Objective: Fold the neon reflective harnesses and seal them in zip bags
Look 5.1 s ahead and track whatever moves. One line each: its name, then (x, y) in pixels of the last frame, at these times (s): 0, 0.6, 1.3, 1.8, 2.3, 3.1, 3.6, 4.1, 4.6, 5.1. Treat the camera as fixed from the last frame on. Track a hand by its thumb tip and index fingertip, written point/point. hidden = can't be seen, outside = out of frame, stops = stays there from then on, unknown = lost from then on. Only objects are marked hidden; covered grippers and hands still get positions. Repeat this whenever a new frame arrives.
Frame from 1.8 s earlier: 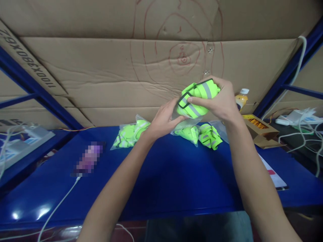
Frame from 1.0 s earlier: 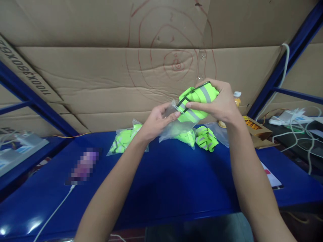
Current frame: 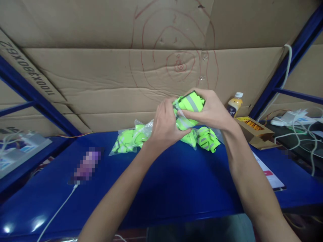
neon reflective harness: (188, 109) (182, 113) (183, 113) (178, 118) (174, 120) (180, 121) (180, 114) (174, 117) (176, 126) (174, 125)
clear zip bag: (161, 122) (163, 124) (177, 117) (174, 119) (173, 116) (178, 120) (179, 116) (173, 117) (176, 123) (173, 122)
left hand: (190, 126)/(180, 100) (188, 127)/(178, 102) (191, 125)/(179, 102) (185, 122)/(178, 103) (184, 122)/(173, 102) (182, 113)/(170, 92) (174, 93)/(179, 100) (162, 95)/(175, 107) (172, 102)/(182, 107) (157, 98)/(172, 106)
right hand: (177, 113)/(185, 105) (181, 116)/(186, 114) (190, 122)/(191, 114) (181, 120)/(189, 119) unknown

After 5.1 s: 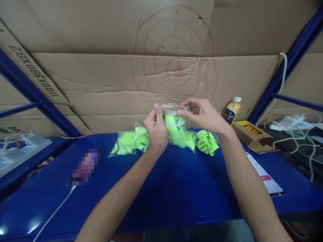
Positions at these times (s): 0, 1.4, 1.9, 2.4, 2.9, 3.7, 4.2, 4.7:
neon reflective harness: (174, 128) (172, 124) (175, 126) (178, 129) (179, 130) (177, 129) (158, 137) (161, 142)
clear zip bag: (173, 125) (172, 123) (175, 125) (178, 126) (178, 128) (176, 127) (158, 137) (161, 142)
neon reflective harness with black buckle: (189, 141) (189, 141) (189, 141) (189, 141) (189, 141) (189, 141) (183, 137) (187, 106)
clear zip bag: (189, 141) (189, 141) (189, 141) (189, 141) (189, 141) (189, 141) (182, 136) (186, 106)
left hand: (158, 102)/(172, 109) (162, 103)/(165, 108) (168, 105)/(170, 110) (176, 107)/(174, 113) (175, 107)/(176, 114) (178, 109)/(176, 113) (152, 121)/(153, 120) (172, 107)/(169, 108)
right hand: (174, 114)/(180, 110) (182, 112)/(186, 111) (178, 115)/(183, 113) (177, 116)/(180, 114) (173, 115)/(182, 117) (172, 114)/(179, 115) (184, 146)/(188, 135) (186, 116)/(190, 107)

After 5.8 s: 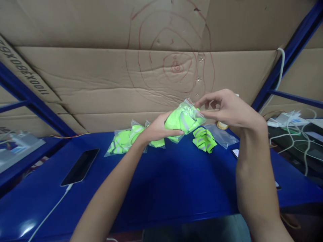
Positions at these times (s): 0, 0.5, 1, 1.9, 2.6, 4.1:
neon reflective harness with black buckle: (183, 120) (180, 122) (181, 121) (183, 94) (161, 102) (168, 114)
clear zip bag: (184, 119) (183, 122) (182, 121) (182, 134) stops
left hand: (186, 134)/(184, 115) (184, 134)/(180, 117) (184, 133)/(177, 117) (184, 113)/(172, 104) (172, 103)/(160, 95) (161, 104)/(165, 105)
right hand: (196, 114)/(195, 111) (187, 124)/(188, 117) (190, 118)/(189, 118) (205, 91)/(206, 92) (174, 110)/(172, 103) (191, 133)/(177, 97)

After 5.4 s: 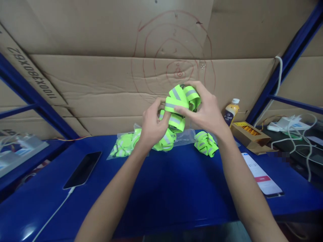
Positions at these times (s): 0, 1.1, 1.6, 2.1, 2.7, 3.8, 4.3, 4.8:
neon reflective harness with black buckle: (178, 109) (184, 118) (180, 123) (183, 129) (172, 125) (188, 125) (182, 133) (183, 134)
left hand: (172, 111)/(174, 104) (168, 106)/(165, 93) (180, 113)/(177, 115) (178, 119)/(173, 124) (176, 108)/(170, 109) (175, 117)/(179, 108) (178, 120)/(180, 114) (180, 123)/(182, 115)
right hand: (174, 106)/(182, 88) (193, 85)/(195, 99) (196, 85)/(197, 84) (194, 105)/(194, 107) (188, 109)/(179, 102) (199, 96)/(202, 98) (177, 111)/(185, 115) (178, 105)/(187, 113)

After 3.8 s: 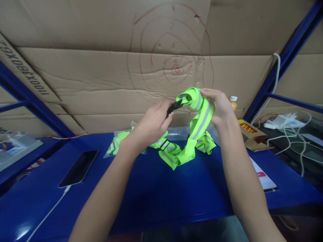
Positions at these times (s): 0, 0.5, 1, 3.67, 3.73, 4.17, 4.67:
neon reflective harness with black buckle: (186, 122) (179, 131) (181, 131) (176, 115) (176, 123) (167, 134) (177, 131)
left hand: (172, 114)/(176, 105) (176, 117)/(177, 111) (178, 120)/(179, 112) (76, 109)/(72, 115) (81, 108)/(78, 113) (136, 89)/(132, 82) (166, 106)/(175, 95)
right hand: (197, 93)/(199, 95) (174, 108)/(183, 112) (175, 102)/(184, 110) (286, 80)/(281, 90) (276, 80)/(272, 89) (201, 87)/(197, 84) (181, 96)/(179, 100)

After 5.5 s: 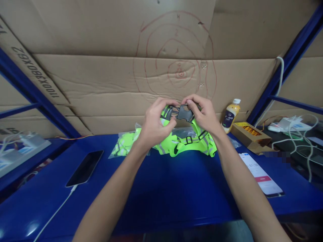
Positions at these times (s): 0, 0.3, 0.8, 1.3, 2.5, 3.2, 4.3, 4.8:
neon reflective harness with black buckle: (182, 134) (185, 135) (182, 133) (182, 124) (180, 126) (176, 124) (173, 116) (175, 120)
left hand: (174, 116)/(180, 105) (178, 112)/(182, 98) (186, 116)/(179, 114) (171, 96)/(176, 105) (177, 116)/(176, 111) (174, 111)/(173, 107) (172, 100)/(170, 100) (179, 119)/(173, 108)
right hand: (186, 100)/(182, 106) (185, 100)/(183, 108) (184, 101)/(182, 106) (190, 107)/(179, 105) (190, 127)/(189, 119) (185, 113)/(173, 99) (189, 111)/(173, 106) (182, 127)/(179, 115)

